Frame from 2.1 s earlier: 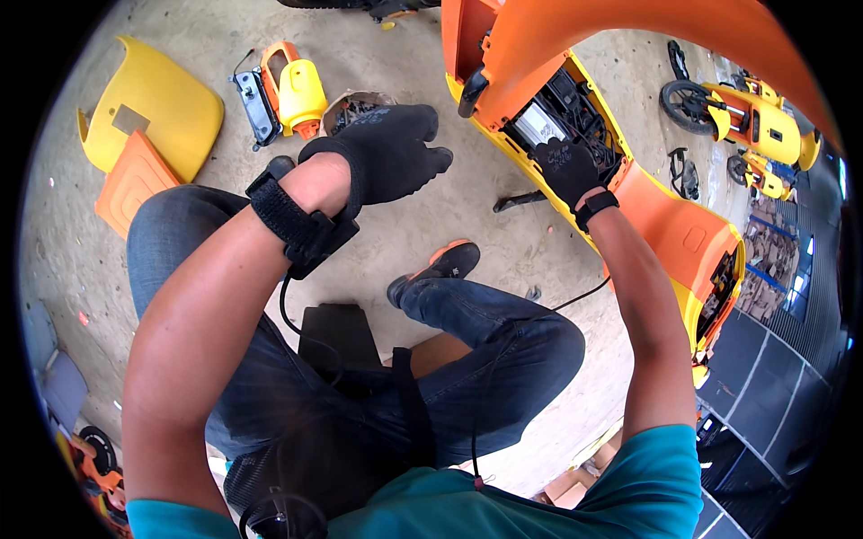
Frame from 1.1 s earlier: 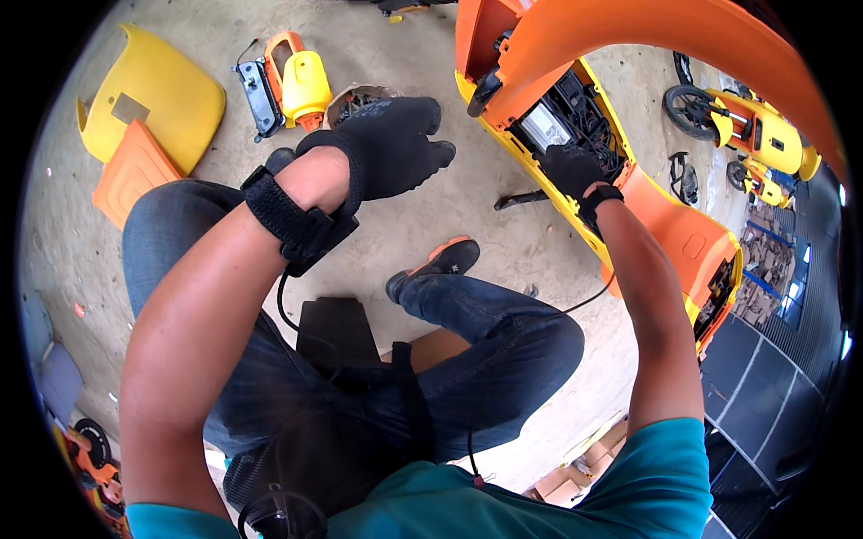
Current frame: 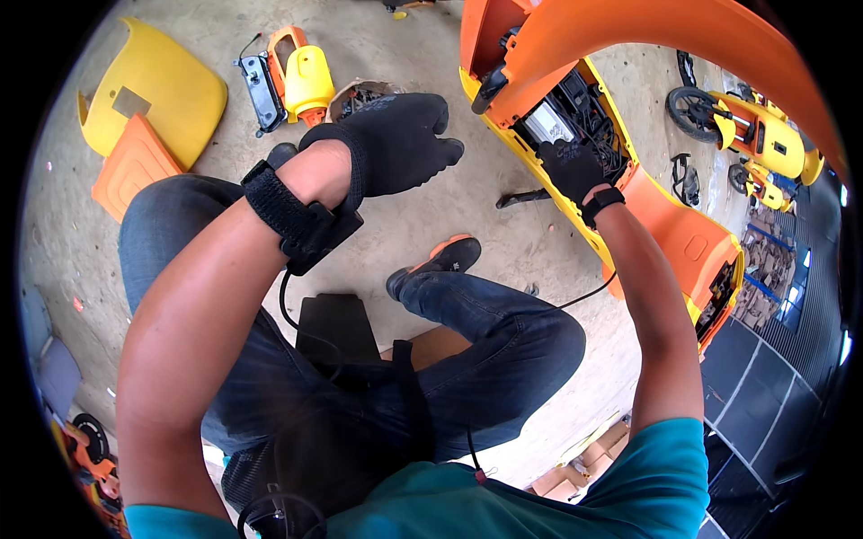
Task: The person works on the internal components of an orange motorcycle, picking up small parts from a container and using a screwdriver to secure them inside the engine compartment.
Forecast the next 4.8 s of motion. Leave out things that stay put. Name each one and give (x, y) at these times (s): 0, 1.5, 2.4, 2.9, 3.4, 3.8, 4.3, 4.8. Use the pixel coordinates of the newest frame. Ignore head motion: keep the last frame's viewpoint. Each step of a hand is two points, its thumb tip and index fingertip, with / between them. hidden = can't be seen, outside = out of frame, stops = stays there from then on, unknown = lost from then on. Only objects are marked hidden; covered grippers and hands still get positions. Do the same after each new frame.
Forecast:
short black screwdriver: hidden hidden (414, 153) (395, 135) (379, 120) hidden hidden hidden
left hand: (450, 147)/(430, 138) (435, 139)/(413, 139) (355, 21)/(344, 32) (257, 53)/(258, 59) (268, 49)/(268, 56) (273, 55)/(269, 63) (275, 55)/(275, 65) (285, 58)/(281, 65)
right hand: (549, 157)/(547, 155) (536, 158)/(548, 156) (412, 159)/(414, 156) (346, 154)/(347, 155) (377, 124)/(382, 121) (381, 125)/(384, 119) (365, 135)/(373, 125) (358, 132)/(367, 116)

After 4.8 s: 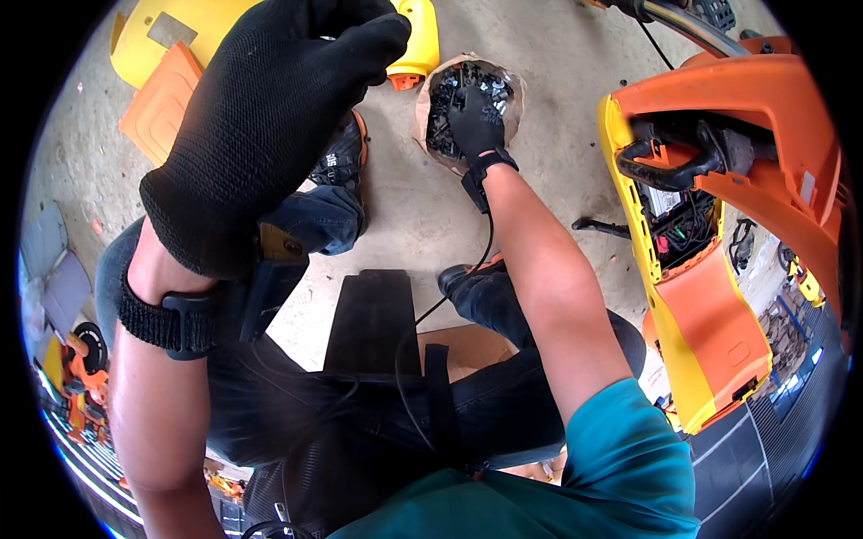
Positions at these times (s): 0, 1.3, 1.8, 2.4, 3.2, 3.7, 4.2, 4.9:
short black screwdriver: hidden (496, 140) (565, 283) (598, 268) (597, 263) (602, 274) (607, 262) (602, 257)
left hand: (417, 27)/(401, 32) (435, 112)/(422, 81) (552, 238)/(551, 238) (575, 233)/(575, 235) (573, 275)/(583, 263) (563, 271)/(553, 273) (591, 272)/(579, 270) (576, 267)/(549, 274)
right hand: (451, 108)/(465, 92) (476, 154)/(469, 130) (552, 312)/(566, 256) (601, 305)/(606, 254) (643, 262)/(619, 248) (575, 284)/(580, 257) (595, 278)/(593, 254) (584, 276)/(584, 245)

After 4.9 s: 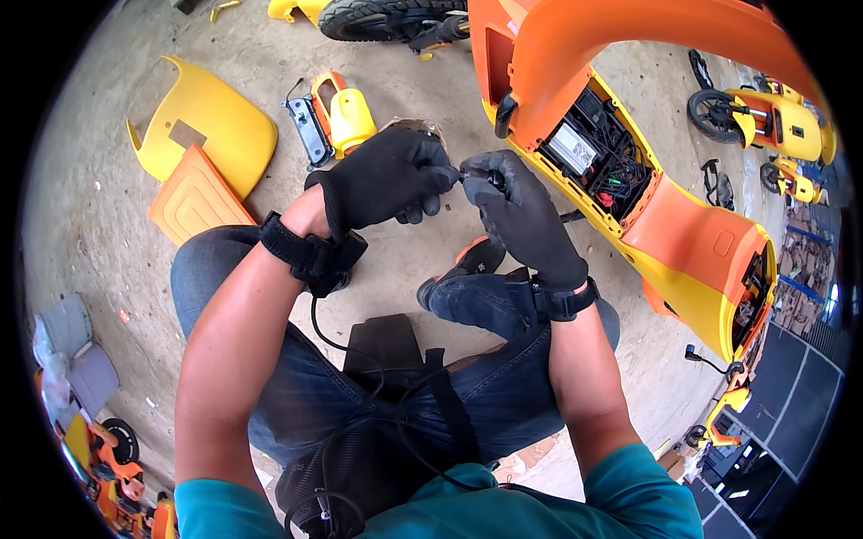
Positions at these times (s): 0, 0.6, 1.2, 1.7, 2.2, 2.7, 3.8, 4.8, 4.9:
short black screwdriver: (483, 177) (485, 179) (482, 185) (468, 188) (446, 182) hidden hidden hidden hidden
left hand: (452, 178)/(441, 192) (449, 176)/(444, 189) (443, 177)/(443, 190) (358, 67)/(366, 68) (333, 72)/(345, 66) (339, 79)/(345, 81) (311, 104)/(321, 111) (323, 115)/(328, 122) (324, 116)/(328, 122)
right hand: (473, 191)/(471, 178) (475, 194)/(474, 178) (483, 199)/(471, 179) (473, 196)/(466, 194) (444, 188)/(446, 192) (412, 146)/(412, 147) (408, 138)/(410, 135) (408, 154)/(410, 146) (407, 154)/(408, 146)

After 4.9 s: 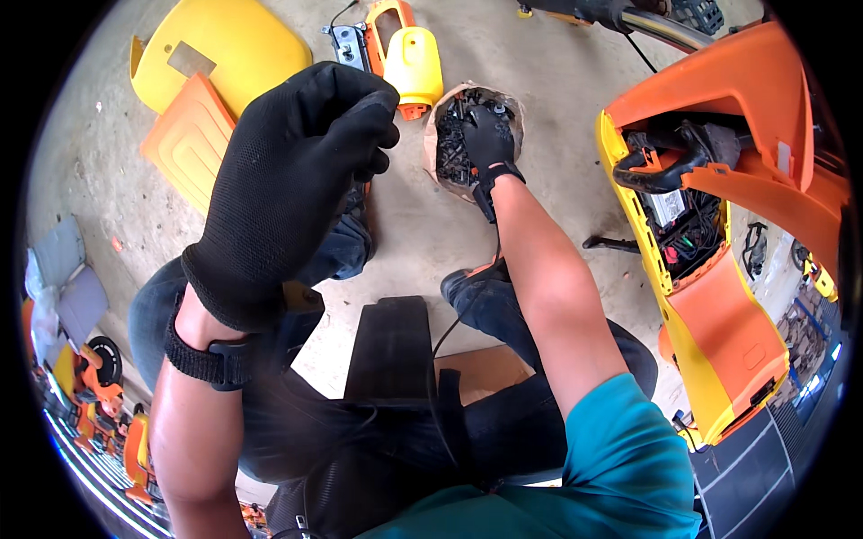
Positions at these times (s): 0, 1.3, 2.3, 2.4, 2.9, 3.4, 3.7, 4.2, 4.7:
short black screwdriver: hidden hidden hidden hidden (504, 131) (485, 145) (489, 142) hidden hidden
yellow-handled screwdriver: (485, 144) (485, 144) (485, 144) (496, 146) (488, 127) stops
right hand: (468, 122)/(471, 112) (463, 139)/(469, 128) (445, 154)/(446, 149) (451, 148)/(450, 138) (494, 124)/(494, 131) (478, 150)/(484, 150) (485, 152)/(487, 142) (480, 154)/(480, 153) (478, 154)/(475, 154)

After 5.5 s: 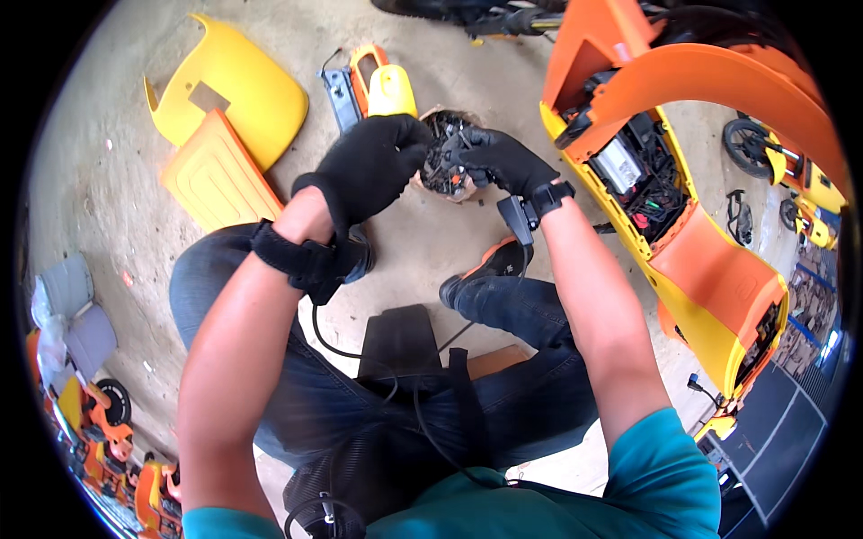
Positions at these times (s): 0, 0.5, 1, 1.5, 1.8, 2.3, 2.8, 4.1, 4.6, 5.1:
short black screwdriver: (465, 141) (580, 209) (607, 224) (587, 238) (600, 232) (592, 233) (574, 235) (567, 227) (569, 224) hidden
left hand: (422, 154)/(426, 142) (534, 218)/(538, 219) (571, 221)/(572, 216) (550, 196)/(552, 197) (558, 195)/(561, 195) (549, 196)/(552, 197) (554, 212)/(557, 195) (539, 212)/(553, 180) (541, 197)/(550, 176) (536, 179)/(539, 174)
right hand: (459, 156)/(448, 149) (554, 231)/(552, 222) (583, 234)/(581, 220) (579, 257)/(577, 215) (592, 244)/(592, 216) (584, 244)/(587, 218) (555, 248)/(564, 213) (548, 239)/(561, 205) (551, 231)/(562, 201) (658, 164)/(663, 158)

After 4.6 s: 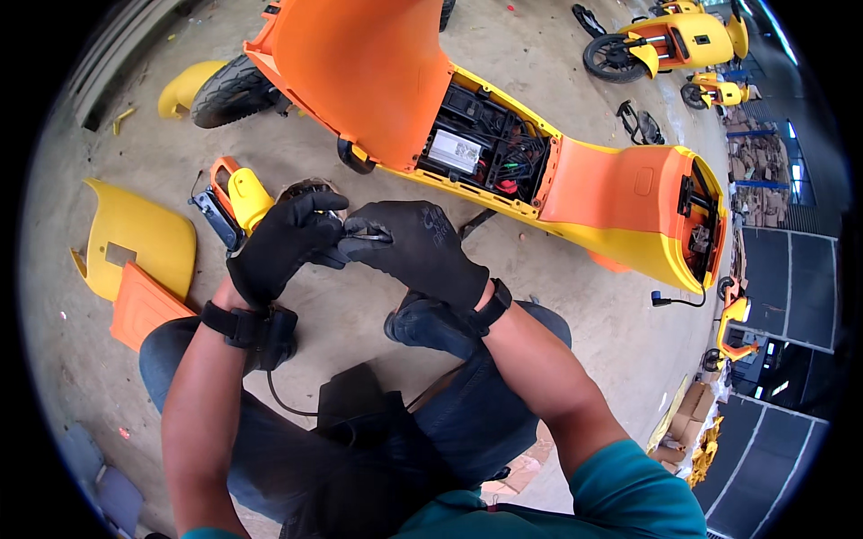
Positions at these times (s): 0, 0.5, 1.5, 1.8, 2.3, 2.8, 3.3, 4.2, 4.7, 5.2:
short black screwdriver: (371, 236) hidden hidden hidden hidden (502, 86) (490, 87) (497, 87) stops
left hand: (334, 228)/(346, 205) (328, 215)/(336, 208) (292, 232)/(295, 223) (290, 231)/(294, 222) (285, 230)/(288, 222) (276, 229)/(278, 221) stops
right hand: (355, 251)/(355, 221) (467, 128)/(475, 119) (489, 91)/(497, 84) (489, 86)/(496, 80) (490, 81)/(496, 75) (499, 82)/(505, 76) (503, 88)/(511, 86) (497, 80)/(500, 74) (498, 78)/(499, 73) (510, 89)/(512, 84)

